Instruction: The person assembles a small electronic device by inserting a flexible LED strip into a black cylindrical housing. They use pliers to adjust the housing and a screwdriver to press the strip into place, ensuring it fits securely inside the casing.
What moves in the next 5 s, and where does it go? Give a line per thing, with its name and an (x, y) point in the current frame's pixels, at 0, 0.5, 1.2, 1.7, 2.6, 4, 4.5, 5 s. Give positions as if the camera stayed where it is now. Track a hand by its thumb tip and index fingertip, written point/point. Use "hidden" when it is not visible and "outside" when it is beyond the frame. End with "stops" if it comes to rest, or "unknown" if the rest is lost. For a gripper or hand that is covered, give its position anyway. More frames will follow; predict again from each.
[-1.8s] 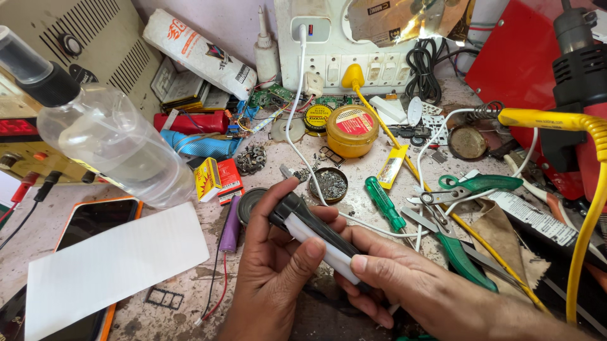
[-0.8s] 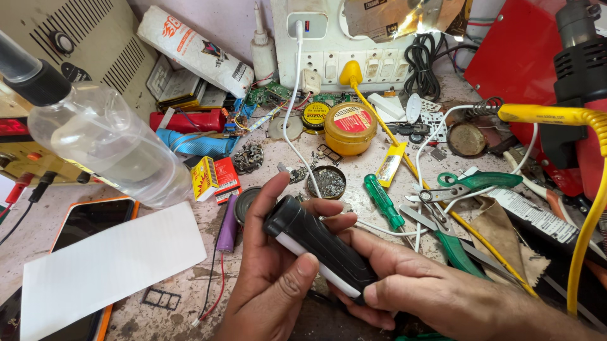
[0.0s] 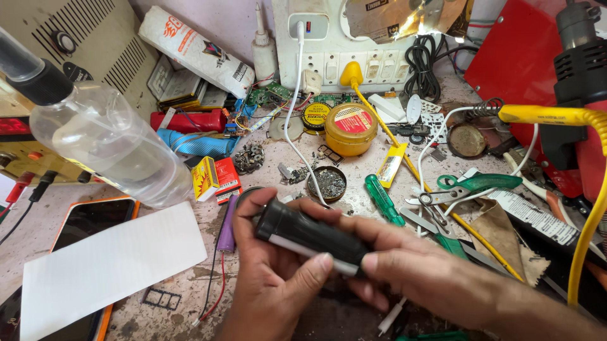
black flashlight with white side cover: (313, 240) (318, 227) (379, 268) (312, 243) (326, 260) (293, 268) (290, 266) (291, 261)
large green-handled screwdriver: (387, 206) (387, 206) (387, 206) (387, 206) (387, 206) (393, 270) outside (378, 258)
narrow white plastic strip: hidden hidden (371, 263) (304, 245) (322, 262) (282, 279) (271, 277) (278, 271)
left hand: (328, 260)/(276, 193) (327, 242)/(276, 208) (378, 286)/(363, 215) (321, 252)/(284, 189) (344, 274)/(310, 221) (312, 296)/(289, 260) (302, 284)/(280, 254) (305, 275)/(286, 252)
right hand: (363, 269)/(323, 227) (384, 242)/(346, 210) (401, 232)/(373, 210) (395, 330)/(380, 314) (410, 207)/(413, 201) (372, 287)/(376, 260) outside/(341, 320) (364, 268)/(370, 246)

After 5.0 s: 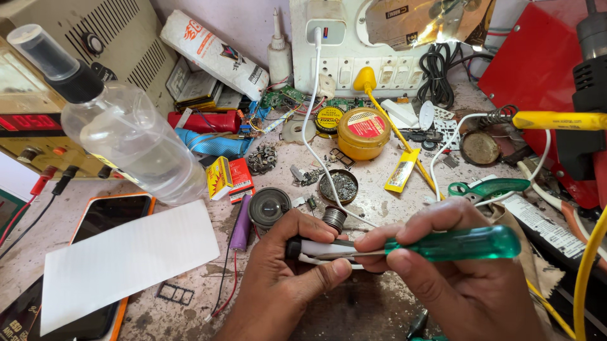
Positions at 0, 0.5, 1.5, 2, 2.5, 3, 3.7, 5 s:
black flashlight with white side cover: (332, 253) (342, 263) (340, 263) (329, 260) (349, 260) (364, 251) (355, 252) (361, 255)
large green-handled screwdriver: (427, 248) (436, 209) (401, 213) stops
small green-handled screwdriver: (432, 339) (432, 339) (433, 235) (419, 245) (403, 255) (441, 238) (433, 242) (398, 296)
narrow white plastic strip: (321, 261) (344, 271) (342, 273) (353, 267) (363, 262) (372, 257) (358, 259) (367, 270)
left hand: (347, 266)/(327, 244) (349, 275)/(329, 250) (344, 274)/(330, 251) (354, 271)/(338, 256) (358, 271)/(342, 254) (373, 258)/(356, 239) (324, 262)/(346, 235) (343, 281)/(362, 241)
right hand: (406, 259)/(412, 239) (415, 218)/(424, 205) (453, 179)/(438, 185) (382, 286)/(349, 259) (384, 269)/(371, 238) (417, 260)/(409, 243) (392, 261)/(382, 243) (384, 266)/(380, 247)

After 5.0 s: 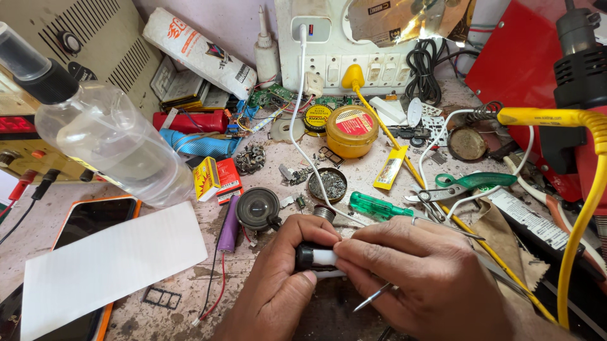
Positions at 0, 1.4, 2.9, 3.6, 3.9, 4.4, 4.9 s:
black flashlight with white side cover: (324, 258) (333, 270) (346, 252) (356, 244) (356, 244) (359, 242) (351, 244)
small green-handled screwdriver: (374, 296) (374, 315) (433, 226) (436, 221) (436, 223) (444, 224) (409, 299)
narrow white plastic strip: (330, 274) (333, 290) (353, 263) (361, 250) (362, 248) (366, 247) hidden
left hand: (307, 285)/(327, 243) (302, 294)/(324, 251) (314, 272)/(321, 235) (336, 269)/(339, 230) (340, 267)/(339, 231) (332, 249)/(340, 230) (338, 264)/(349, 229)
right hand: (347, 270)/(341, 249) (331, 281)/(333, 259) (389, 259)/(380, 236) (399, 247)/(388, 229) (394, 247)/(381, 229) (389, 246)/(374, 218) (377, 267)/(366, 248)

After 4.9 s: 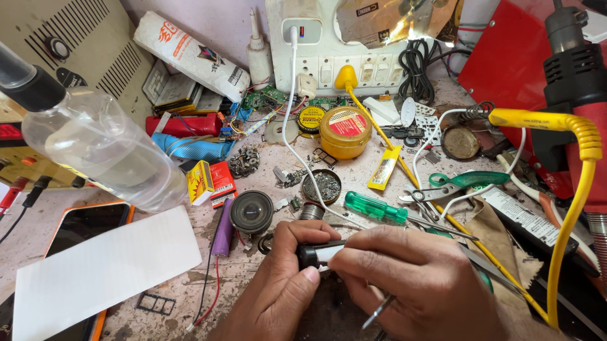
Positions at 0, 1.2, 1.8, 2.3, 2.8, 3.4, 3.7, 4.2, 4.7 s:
black flashlight with white side cover: (324, 255) (320, 252) (316, 257) (305, 264) (325, 265) (298, 262) (303, 257) (303, 259) (309, 260)
small green-handled screwdriver: (378, 312) (362, 274) (359, 279) (355, 282) (419, 219) (357, 277) (358, 282) (348, 294) (357, 295)
narrow white plastic strip: hidden (329, 268) (317, 268) (311, 275) (372, 203) (307, 266) (307, 262) (301, 265) (316, 267)
left hand: (312, 274)/(325, 238) (313, 270)/(319, 240) (300, 259)/(306, 246) (299, 263)/(307, 252) (292, 261)/(302, 252) (274, 256)/(283, 252) (285, 252)/(292, 247) (280, 270)/(296, 250) (302, 258)/(304, 249)
right hand: (348, 278)/(336, 259) (348, 273)/(342, 260) (336, 271)/(332, 259) (322, 289)/(314, 268) (377, 212)/(373, 201) (326, 285)/(326, 260) (325, 285)/(325, 259) stops

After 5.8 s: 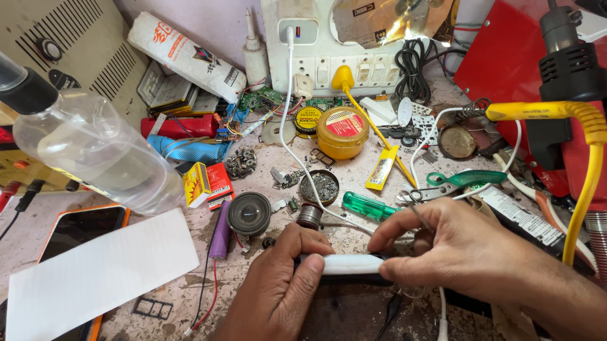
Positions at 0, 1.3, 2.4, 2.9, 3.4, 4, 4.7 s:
black flashlight with white side cover: (345, 267) (332, 271) (352, 272) (352, 276) (337, 281) (341, 274) (339, 270)
small green-handled screwdriver: (424, 224) (400, 239) (409, 230) (417, 237) (411, 268) (412, 245) (414, 250)
narrow white plastic strip: (351, 270) (330, 275) (364, 279) (364, 284) (347, 288) (351, 282) (350, 279)
left hand: (316, 257)/(323, 255) (342, 292)/(318, 257) (338, 274)/(336, 257) (346, 289)/(340, 253) (335, 302)/(330, 258) (342, 301)/(322, 266) (333, 293)/(314, 268)
right hand: (383, 275)/(380, 260) (367, 277)/(351, 262) (371, 261)/(362, 261) (374, 268)/(365, 260) (370, 278)/(343, 270) (366, 277)/(351, 268) (384, 270)/(350, 260)

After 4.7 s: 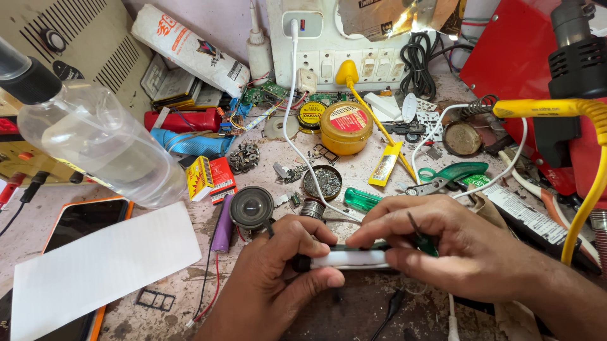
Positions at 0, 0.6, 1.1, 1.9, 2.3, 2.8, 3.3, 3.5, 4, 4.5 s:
black flashlight with white side cover: (345, 259) (324, 250) (324, 246) (321, 245) (309, 243) (316, 245) (316, 246) (320, 246) (314, 254) (320, 251)
small green-handled screwdriver: (422, 239) hidden hidden hidden hidden (404, 229) (386, 230) (388, 234) (378, 239) (384, 245)
narrow white plastic strip: (356, 267) (328, 258) (328, 256) (321, 257) (305, 251) (324, 248) (326, 249) (325, 250) hidden hidden
left hand: (339, 281)/(320, 256) (316, 273)/(296, 252) (323, 276)/(298, 250) (322, 274)/(297, 245) (308, 266)/(286, 239) (303, 262)/(290, 240) (304, 264)/(299, 223) (314, 268)/(300, 237) (325, 279)/(301, 241) (316, 265)/(305, 245)
right hand: (390, 259)/(356, 248) (391, 249)/(349, 217) (397, 278)/(356, 248) (398, 280)/(355, 239) (380, 278)/(340, 235) (374, 240)/(352, 222) (353, 246)/(343, 236) (349, 259)/(343, 239) (335, 253)/(336, 239) (348, 258)/(328, 239)

